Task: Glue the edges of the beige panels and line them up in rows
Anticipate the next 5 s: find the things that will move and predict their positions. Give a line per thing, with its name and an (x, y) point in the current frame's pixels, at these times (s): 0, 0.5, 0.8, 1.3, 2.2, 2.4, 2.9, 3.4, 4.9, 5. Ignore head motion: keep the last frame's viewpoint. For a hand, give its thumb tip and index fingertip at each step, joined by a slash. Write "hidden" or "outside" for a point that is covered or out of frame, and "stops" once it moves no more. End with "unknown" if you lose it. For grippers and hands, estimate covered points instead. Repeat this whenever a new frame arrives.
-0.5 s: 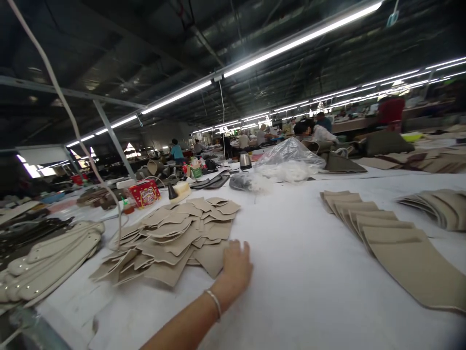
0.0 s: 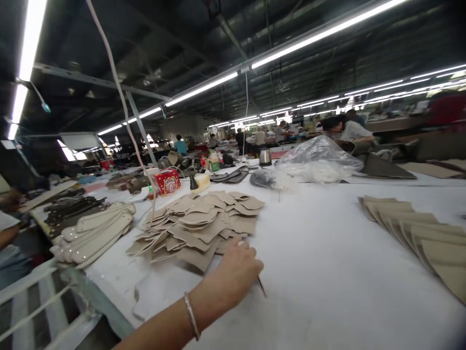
beige panel: (240, 261) (273, 341) (270, 332) (267, 318) (266, 311) stops
left hand: (250, 267)/(255, 277) outside/(301, 339) outside/(304, 347) (277, 339)/(291, 338) (288, 323)/(309, 331) (289, 324)/(309, 335) (291, 328)/(310, 336) (289, 327)/(309, 326) (284, 323)/(304, 313) (284, 322)/(303, 312)

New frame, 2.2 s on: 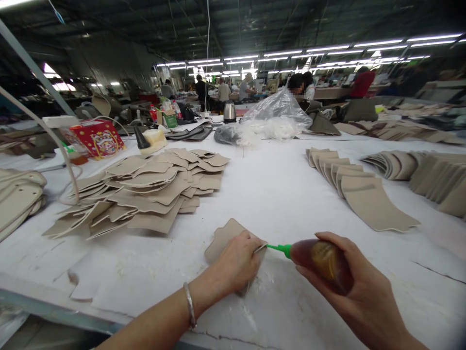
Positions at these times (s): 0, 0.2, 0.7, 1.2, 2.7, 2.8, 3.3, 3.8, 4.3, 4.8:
glue bottle with green nozzle: (320, 262) (322, 263) (322, 264) (323, 269) (315, 303) (320, 295) (322, 285) (324, 274) (326, 268) (322, 294)
left hand: (253, 254)/(269, 254) (254, 254)/(269, 256) (255, 257)/(269, 257) (253, 256)/(269, 250) (250, 254)/(265, 242) stops
right hand: (305, 262)/(318, 240) (307, 260)/(319, 240) (308, 260)/(321, 241) (309, 266)/(320, 247) (307, 296)/(314, 272) (308, 297)/(315, 273) (314, 282)/(322, 261) (314, 277)/(324, 255) (316, 270)/(330, 251) (312, 284)/(318, 264)

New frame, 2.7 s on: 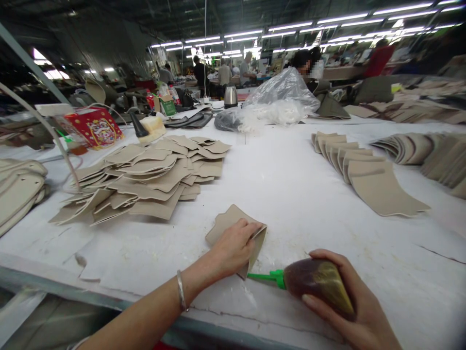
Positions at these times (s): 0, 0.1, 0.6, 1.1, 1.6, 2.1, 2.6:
glue bottle with green nozzle: (317, 284) (322, 277) (325, 268) (327, 257) (329, 251) (323, 276) (331, 263)
right hand: (309, 278)/(316, 255) (310, 279)/(318, 256) (316, 265)/(325, 245) (317, 259)/(328, 239) (319, 253)/(334, 235) (315, 266)/(321, 248) (321, 259)/(330, 244)

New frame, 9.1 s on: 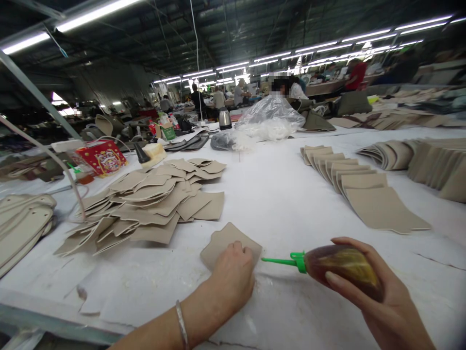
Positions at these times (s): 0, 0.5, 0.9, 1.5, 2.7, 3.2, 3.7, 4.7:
glue bottle with green nozzle: (341, 269) (330, 264) (302, 248) (298, 245) (298, 266) (296, 272) (299, 267) (307, 247)
left hand: (245, 272)/(248, 267) (241, 257)/(255, 251) (243, 253)/(259, 244) stops
right hand: (325, 268)/(334, 244) (317, 260)/(327, 240) (289, 250)/(300, 227) (286, 245)/(298, 227) (286, 264)/(292, 243) (286, 268)/(293, 247) (288, 268)/(295, 246) (297, 249)/(308, 233)

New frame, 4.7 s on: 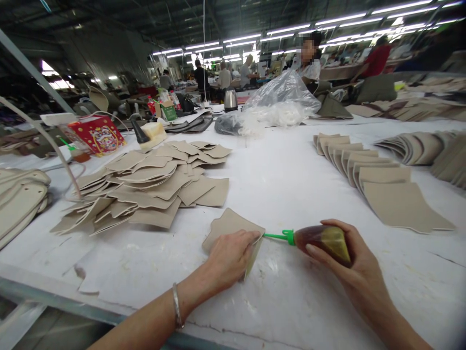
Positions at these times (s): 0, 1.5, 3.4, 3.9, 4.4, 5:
glue bottle with green nozzle: (322, 242) outside hidden hidden (368, 267) (328, 251)
beige panel: (232, 240) (239, 240) (419, 220) stops
beige panel: (216, 193) (216, 193) (235, 242) (236, 249) (232, 242) (231, 240)
left hand: (250, 245)/(262, 236) (237, 230)/(227, 231) (257, 270)/(250, 258) (258, 265)/(253, 247) (255, 260)/(255, 250) (248, 249)/(263, 234)
right hand: (311, 244)/(323, 227) outside/(464, 258) unknown

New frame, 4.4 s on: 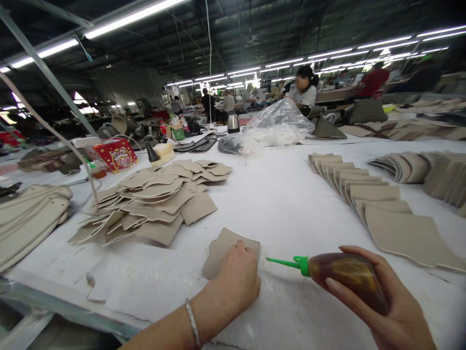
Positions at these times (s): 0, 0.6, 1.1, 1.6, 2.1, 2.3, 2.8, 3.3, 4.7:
glue bottle with green nozzle: (346, 278) (309, 262) (305, 258) (309, 263) (311, 260) (309, 267) (306, 280) (307, 283) (316, 274)
left hand: (250, 273)/(251, 264) (243, 262)/(258, 248) (247, 263)/(258, 257) (248, 264)/(259, 254) (247, 265)/(258, 256) (246, 265)/(259, 253) (245, 264)/(256, 249) (245, 265)/(255, 249) (245, 264)/(260, 250)
right hand: (331, 278)/(342, 253) (295, 261)/(306, 240) (291, 259)/(302, 240) (295, 261)/(305, 242) (298, 261)/(310, 242) (296, 264)/(307, 245) (294, 278)/(302, 258) (294, 286)/(303, 266) (305, 278)/(313, 257)

